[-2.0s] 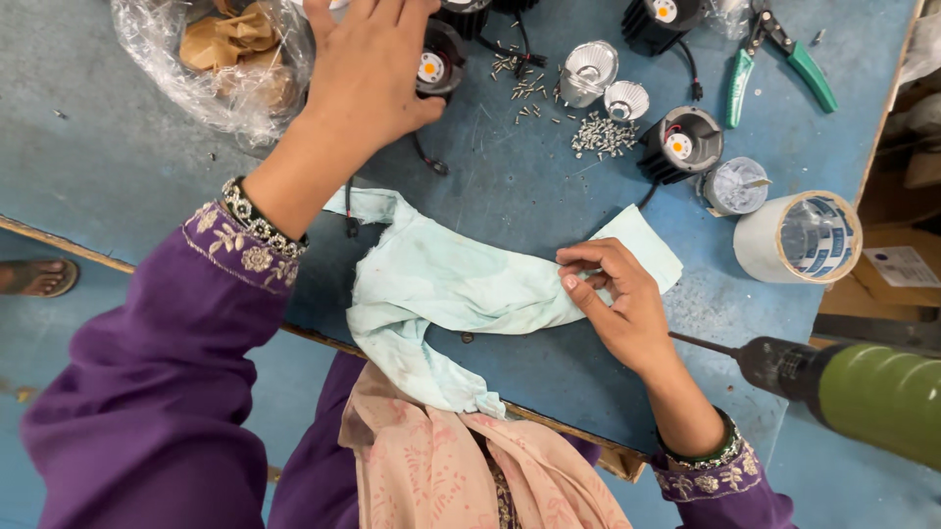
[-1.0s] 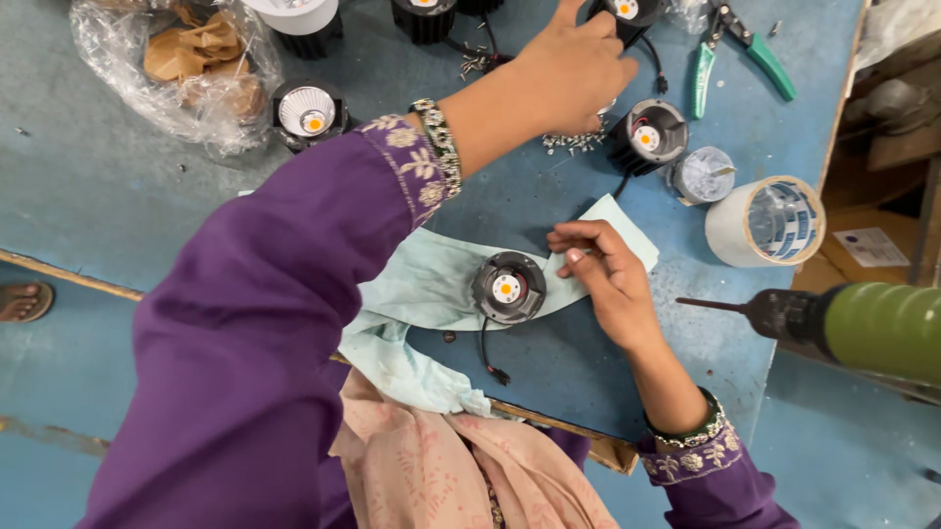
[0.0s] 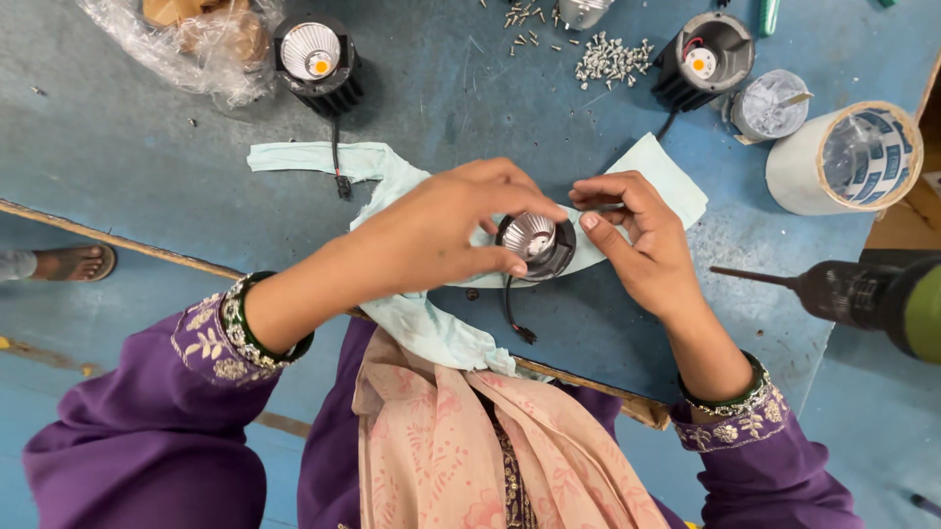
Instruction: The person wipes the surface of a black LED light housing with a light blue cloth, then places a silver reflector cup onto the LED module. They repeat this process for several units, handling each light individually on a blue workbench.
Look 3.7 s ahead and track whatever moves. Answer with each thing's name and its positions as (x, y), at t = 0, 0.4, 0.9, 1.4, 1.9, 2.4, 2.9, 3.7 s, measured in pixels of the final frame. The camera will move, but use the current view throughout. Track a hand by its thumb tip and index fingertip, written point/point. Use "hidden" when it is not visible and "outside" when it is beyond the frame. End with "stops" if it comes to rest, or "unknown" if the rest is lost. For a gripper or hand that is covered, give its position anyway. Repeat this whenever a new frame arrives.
left hand: (521, 277)/(558, 220) (524, 279)/(566, 237) (526, 283)/(571, 246) (516, 232)/(519, 184) (526, 229)/(518, 202) (536, 234)/(525, 201) (539, 236)/(527, 204) (530, 286)/(546, 184)
right hand: (586, 218)/(581, 191) (578, 223)/(574, 191) (580, 223)/(576, 191) (570, 253)/(571, 207) (563, 265)/(562, 239) (567, 268)/(567, 250) (547, 293)/(553, 271) (565, 278)/(588, 232)

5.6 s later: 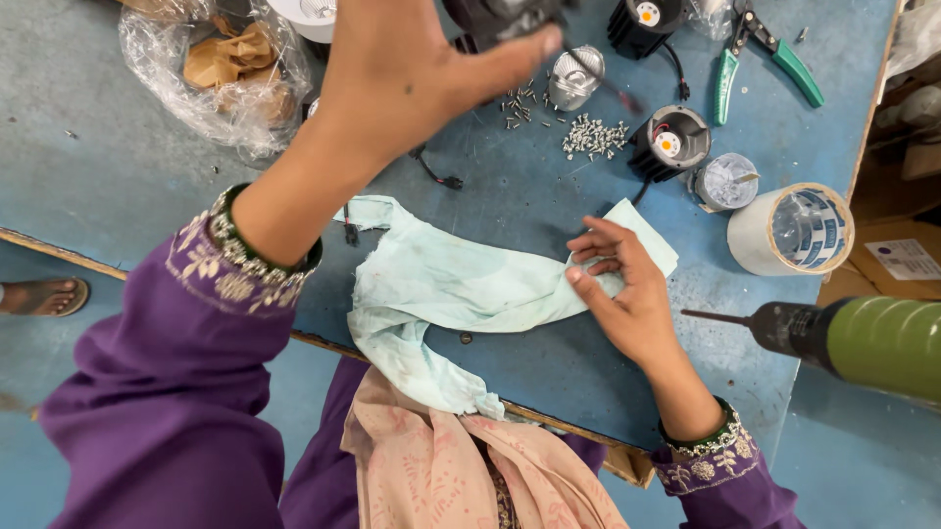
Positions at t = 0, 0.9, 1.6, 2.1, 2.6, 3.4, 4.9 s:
black LED light housing: (507, 15) (541, 284) (540, 284) (541, 285) (541, 285) (541, 286) (553, 282)
silver reflector cup: (576, 73) hidden (587, 75) (590, 63) (572, 116) (533, 231) (537, 298)
right hand: (577, 270)/(589, 222) (540, 331)/(557, 245) (539, 330)/(553, 249) (539, 329)/(552, 249) (539, 332)/(552, 249) (539, 334)/(559, 248) (552, 315)/(562, 278)

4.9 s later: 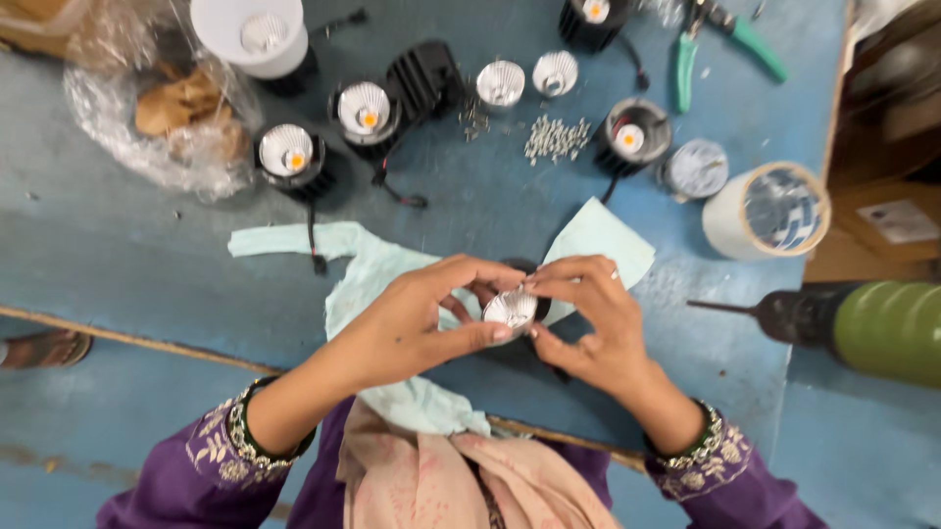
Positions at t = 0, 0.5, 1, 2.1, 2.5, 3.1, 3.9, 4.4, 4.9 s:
silver reflector cup: (510, 312) (484, 285) (508, 308) (516, 310) (499, 308) (522, 297) (530, 301) (523, 290) (519, 293)
left hand: (502, 336)/(524, 286) (479, 314)/(495, 252) (508, 338)/(516, 279) (493, 322)/(514, 293) (494, 335)/(515, 290) (496, 283)/(503, 261) (510, 292)/(514, 265) (507, 321)/(509, 252) (504, 293)/(510, 254)
right hand: (532, 325)/(537, 287) (535, 338)/(533, 250) (514, 345)/(527, 248) (502, 353)/(528, 248) (492, 351)/(528, 293) (517, 340)/(551, 302) (519, 346)/(557, 310) (525, 335)/(539, 312) (516, 333)/(541, 267)

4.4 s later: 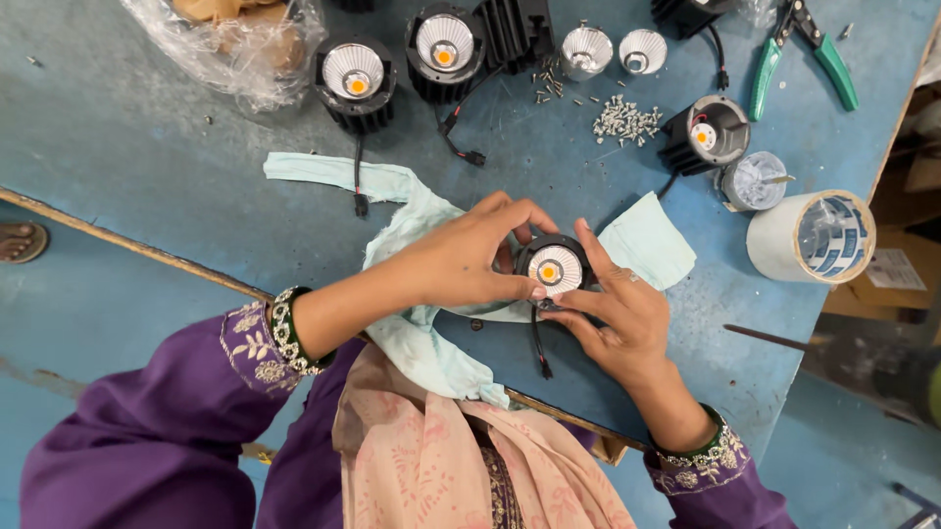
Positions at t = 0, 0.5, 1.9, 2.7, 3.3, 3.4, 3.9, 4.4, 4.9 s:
black LED light housing: (554, 272) (554, 272) outside outside hidden hidden hidden hidden hidden
black LED light housing: (515, 29) (515, 29) (515, 29) (564, 275) (543, 285) (542, 285) (542, 283) (541, 284) (540, 290)
silver reflector cup: (554, 272) (552, 274) outside hidden hidden hidden hidden hidden hidden
silver reflector cup: (585, 51) (585, 51) (585, 51) (585, 51) (585, 51) (585, 51) (584, 50) (567, 140) (539, 288)
left hand: (536, 299)/(547, 232) (538, 272)/(546, 233) outside (521, 305)/(536, 293) (509, 198)/(506, 163) (526, 170)/(525, 124) (592, 60)/(577, 21) unknown
right hand: (545, 316)/(566, 296) (541, 312)/(581, 253) (562, 283)/(606, 198) (560, 335)/(613, 212) (537, 322)/(556, 245) (537, 322)/(557, 244) (537, 324)/(554, 246) (535, 328)/(555, 249) (525, 328)/(556, 255)

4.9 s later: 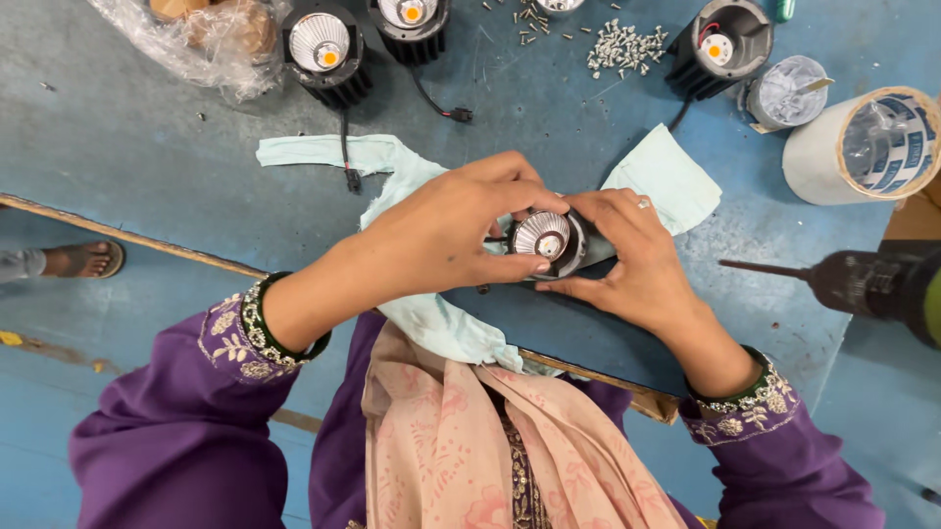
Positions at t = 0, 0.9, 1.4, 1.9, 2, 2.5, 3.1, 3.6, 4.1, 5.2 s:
left hand: (539, 267)/(565, 206) (549, 281)/(555, 217) (545, 277)/(537, 231) (552, 276)/(554, 211) (551, 272)/(556, 210) (555, 270)/(556, 214) (559, 275)/(552, 210) (533, 236)/(536, 197) (536, 241)/(534, 204) (538, 289)/(564, 193)
right hand: (544, 286)/(566, 204) (548, 288)/(562, 204) (554, 291)/(564, 206) (549, 292)/(564, 202) (551, 289)/(563, 204) (558, 286)/(565, 202) (547, 289)/(561, 201) (560, 287)/(575, 249) (565, 292)/(582, 259) (598, 251)/(617, 200)

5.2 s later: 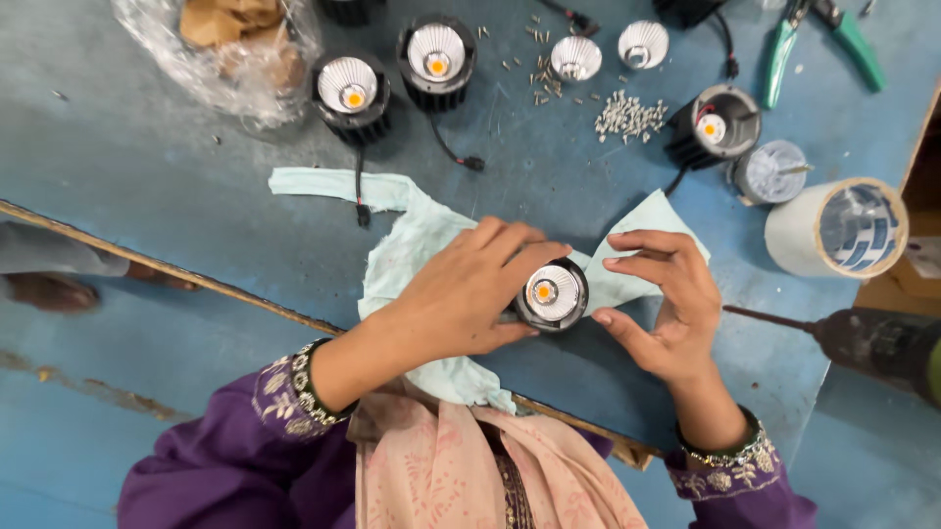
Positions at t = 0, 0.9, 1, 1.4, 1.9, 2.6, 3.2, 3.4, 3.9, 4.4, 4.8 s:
black LED light housing: (551, 292) (542, 65) (541, 8) outside outside outside hidden hidden hidden hidden hidden
black LED light housing: (688, 7) (688, 7) (688, 7) (688, 7) outside (596, 222) (544, 282) stops
silver reflector cup: (551, 291) (543, 54) outside outside outside outside hidden hidden hidden hidden hidden
silver reflector cup: (575, 59) (575, 59) (575, 59) (575, 59) (575, 59) (575, 59) (575, 59) (575, 59) (589, 71) (601, 82) (538, 287)
left hand: (532, 339)/(564, 250) (560, 119)/(543, 20) (551, 62)/outside (515, 11)/outside (673, 25)/outside (532, 229)/(542, 229) (458, 254)/(457, 247) (475, 249)/(479, 202) unknown
right hand: (592, 307)/(613, 261) (595, 280)/(606, 248) (596, 280)/(608, 248) (590, 283)/(604, 256) (580, 279)/(587, 249) (571, 335)/(661, 195) (538, 360)/(569, 229) (537, 345)/(561, 236) (542, 334)/(556, 241) stops

